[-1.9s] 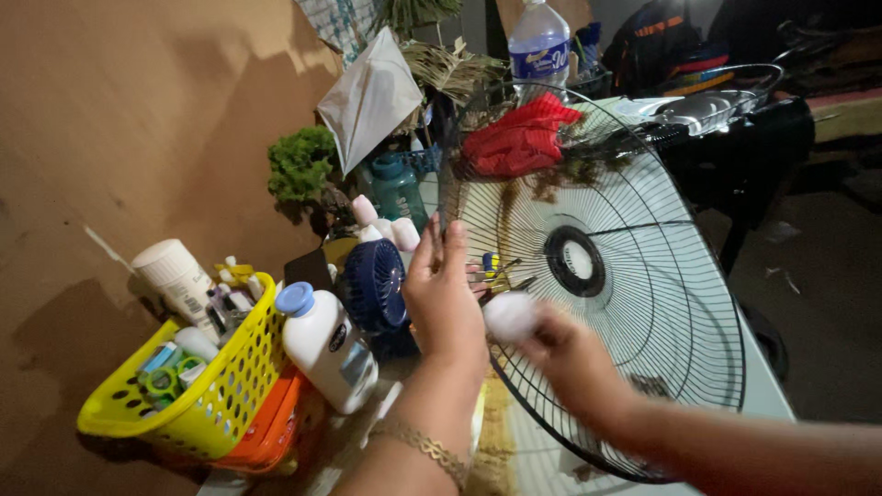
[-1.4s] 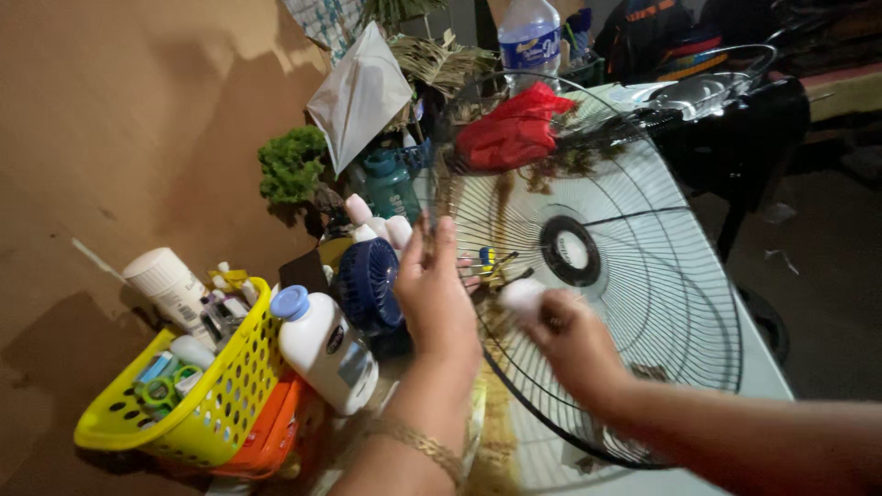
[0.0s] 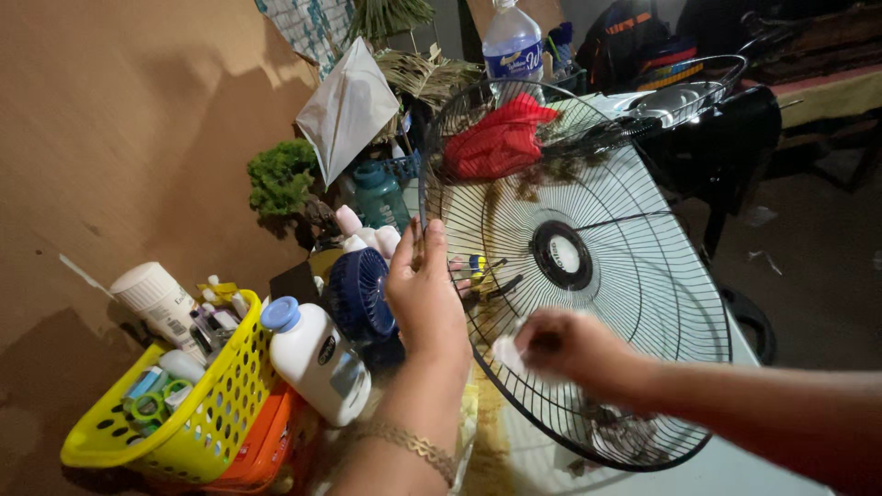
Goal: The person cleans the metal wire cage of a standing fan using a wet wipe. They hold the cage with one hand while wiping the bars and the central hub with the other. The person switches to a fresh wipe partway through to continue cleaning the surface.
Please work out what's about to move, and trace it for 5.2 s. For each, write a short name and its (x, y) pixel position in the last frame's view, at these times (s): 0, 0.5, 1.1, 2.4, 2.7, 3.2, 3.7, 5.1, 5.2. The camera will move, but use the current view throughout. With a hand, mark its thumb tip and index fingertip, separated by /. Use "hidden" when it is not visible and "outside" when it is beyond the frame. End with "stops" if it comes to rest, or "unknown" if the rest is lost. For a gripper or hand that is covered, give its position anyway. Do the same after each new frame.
white wet wipe: (509, 351) (518, 322) (524, 310) (511, 343) (520, 348) (506, 300) (495, 318) (543, 260) (509, 290)
left hand: (437, 224)/(433, 215) (435, 217)/(429, 208) (437, 212)/(425, 203) (446, 215)/(435, 211) (444, 211)/(418, 205) (471, 256)/(422, 223) (454, 241)/(423, 208) (451, 237)/(418, 203) (446, 239)/(414, 203)
right hand: (525, 353)/(522, 348) (531, 364)/(518, 340) (545, 339)/(531, 323) (516, 385)/(505, 357) (526, 389)/(520, 351) (511, 322)/(502, 303) (516, 334)/(513, 321) (540, 291)/(540, 290) (528, 327)/(529, 322)

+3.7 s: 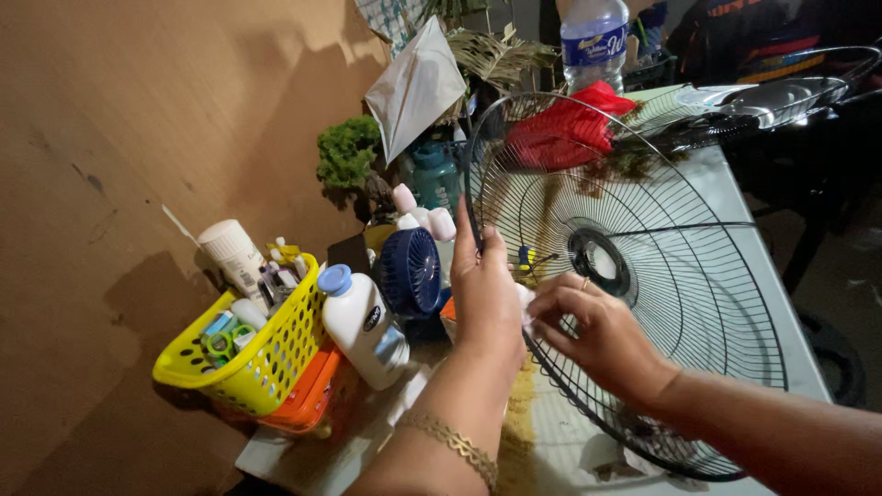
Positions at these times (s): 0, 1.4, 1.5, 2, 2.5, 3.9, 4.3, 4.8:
black wire fan cage: (606, 270) (602, 258) (599, 257) (600, 255) (600, 250) (597, 247) (605, 251) (603, 258)
white wet wipe: (525, 304) (586, 255) (547, 280) (544, 297) (525, 293) (597, 308) (562, 298) (568, 338)
left hand: (490, 225)/(466, 191) (488, 221)/(462, 186) (484, 222)/(458, 186) (479, 216)/(457, 184) (471, 210)/(458, 186) (469, 203)/(463, 190) (481, 204)/(469, 186) (477, 206)/(468, 191)
right hand: (544, 323)/(542, 310) (579, 286)/(580, 285) (561, 319)/(564, 315) (557, 338)/(556, 338) (539, 321)/(538, 322) (615, 328)/(609, 316) (577, 326)/(575, 315) (577, 365)/(574, 357)

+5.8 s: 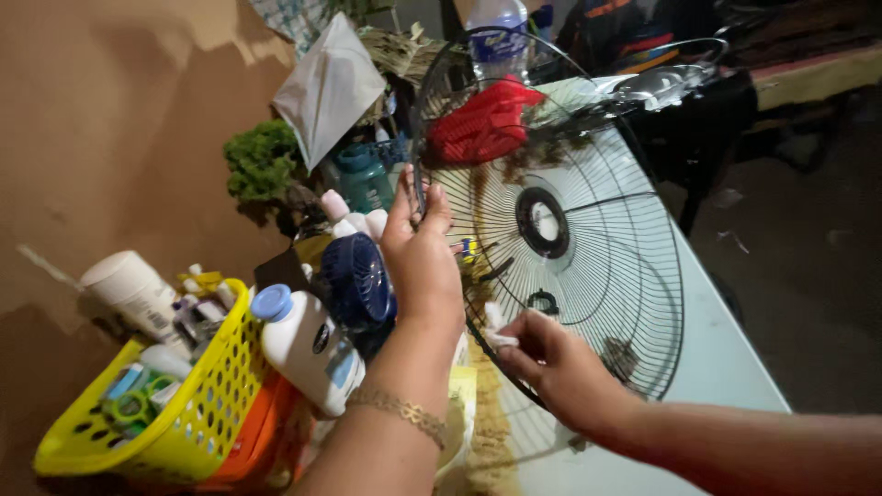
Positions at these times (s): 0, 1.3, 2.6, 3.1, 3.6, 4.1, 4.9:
black wire fan cage: (546, 229) (600, 223) (495, 220) (493, 225) (499, 236) (502, 238) (519, 233)
white wet wipe: (496, 328) (540, 283) (432, 202) (411, 153) (402, 239) (420, 224) (486, 266)
left hand: (440, 187)/(414, 163) (505, 185)/(463, 157) (414, 151)/(396, 125) (391, 164)/(394, 141) (361, 174)/(379, 161) (408, 191)/(385, 154) (422, 199)/(405, 140)
right hand: (502, 354)/(504, 349) (548, 278)/(546, 279) (421, 207)/(417, 197) (414, 143)/(403, 137) (407, 274)/(412, 270) (432, 233)/(430, 225) (488, 284)/(490, 277)

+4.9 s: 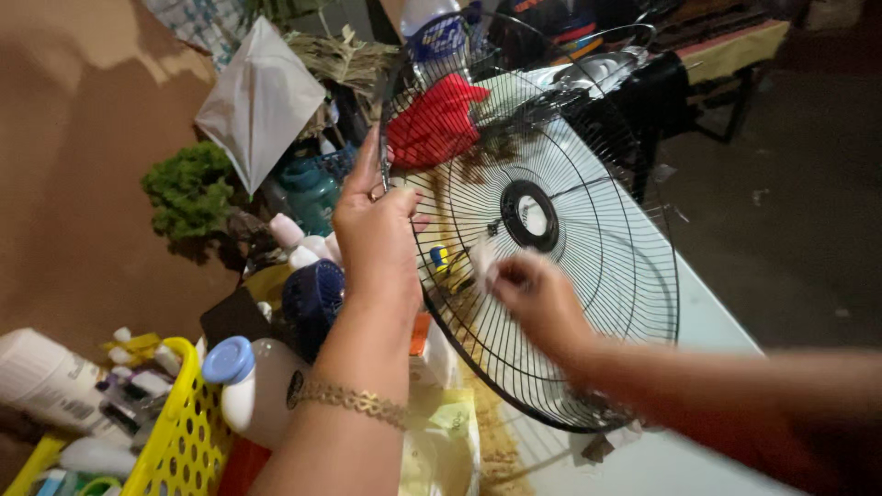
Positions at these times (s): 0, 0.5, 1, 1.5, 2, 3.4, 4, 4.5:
black wire fan cage: (529, 222) (516, 225) (516, 227) (519, 231) (531, 219) (537, 224) (532, 235) (528, 243)
white wet wipe: (484, 266) (501, 289) (505, 257) (512, 238) (515, 251) (493, 273) (439, 237) (484, 256)
left hand: (410, 195)/(381, 125) (401, 201)/(368, 129) (401, 198)/(368, 128) (404, 207)/(369, 135) (425, 183)/(386, 106) (449, 183)/(408, 189) (395, 189)/(396, 204) (414, 220)/(407, 204)
right hand: (489, 285)/(489, 277) (512, 301)/(511, 285) (522, 274)/(516, 263) (519, 258)/(520, 248) (524, 265)/(523, 258) (475, 299)/(493, 283) (442, 268)/(440, 269) (494, 273)/(491, 262)

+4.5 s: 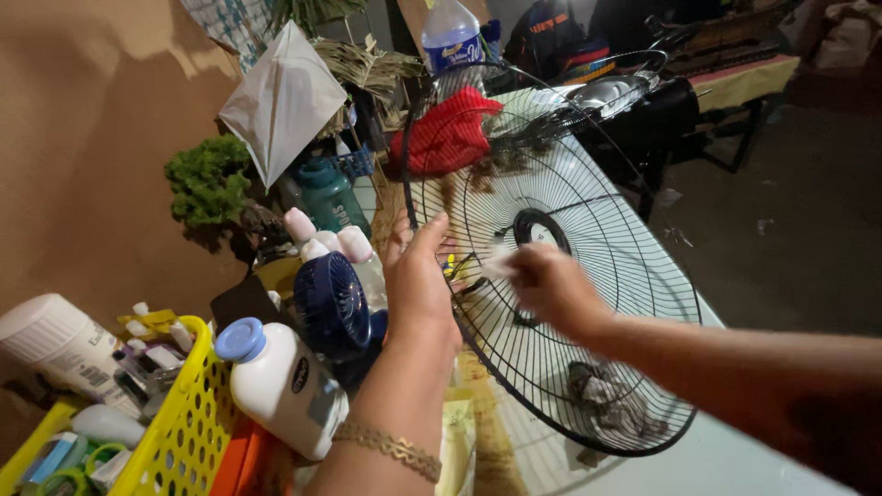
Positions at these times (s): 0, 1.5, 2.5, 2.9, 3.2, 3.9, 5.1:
black wire fan cage: (546, 251) (542, 239) (538, 233) (538, 230) (526, 226) (542, 230) (548, 224)
white wet wipe: (499, 262) (512, 310) (511, 277) (521, 267) (476, 327) (481, 320) (473, 283)
left hand: (438, 221)/(431, 205) (435, 220)/(428, 199) (433, 221)/(420, 189) (435, 212)/(415, 178) (425, 204)/(409, 170) (442, 213)/(421, 178) (452, 200)/(430, 170)
right hand: (508, 279)/(505, 269) (517, 319)/(516, 315) (522, 287)/(518, 276) (525, 276)/(520, 266) (493, 355)/(484, 339) (498, 326)/(494, 323) (483, 288)/(482, 293)

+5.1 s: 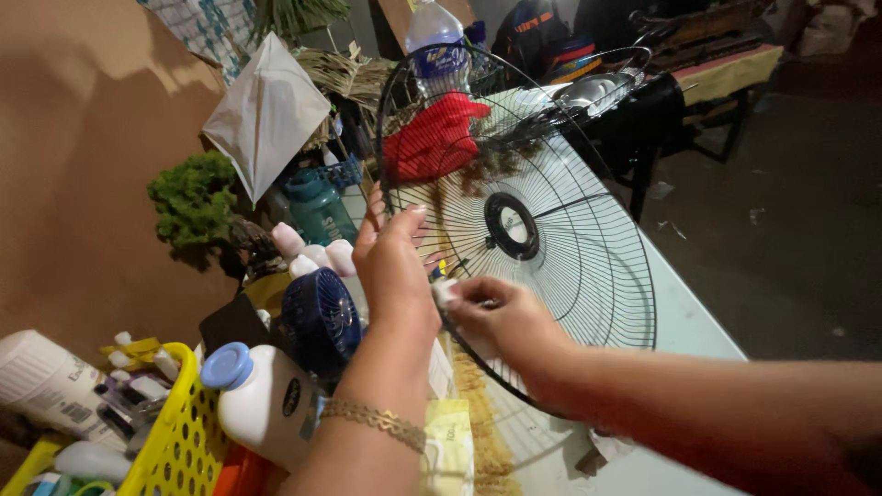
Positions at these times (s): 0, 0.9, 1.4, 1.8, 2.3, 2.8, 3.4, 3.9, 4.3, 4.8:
black wire fan cage: (514, 230) (517, 241) (514, 235) (529, 236) (525, 237) (515, 243) (514, 247) (511, 246) (506, 247) (506, 256)
white wet wipe: (444, 292) (476, 309) (496, 319) (493, 286) (528, 249) (508, 255) (515, 240) (520, 261) (467, 281) (425, 281)
left hand: (417, 211)/(395, 183) (415, 179)/(401, 164) (441, 162)/(420, 141) (460, 229)/(425, 221) (426, 209)/(410, 218) (409, 222)/(403, 225) (411, 221)/(410, 217) (397, 224)/(408, 221) (386, 222)/(403, 220) (383, 222)/(399, 218)
right hand: (453, 297)/(454, 302) (462, 334)/(450, 284) (490, 341)/(502, 326) (466, 321)/(475, 297) (532, 241)/(526, 235) (507, 272)/(507, 259) (513, 261)/(514, 242) (514, 269)/(513, 262) (478, 296)/(479, 291) (435, 309)/(432, 305)

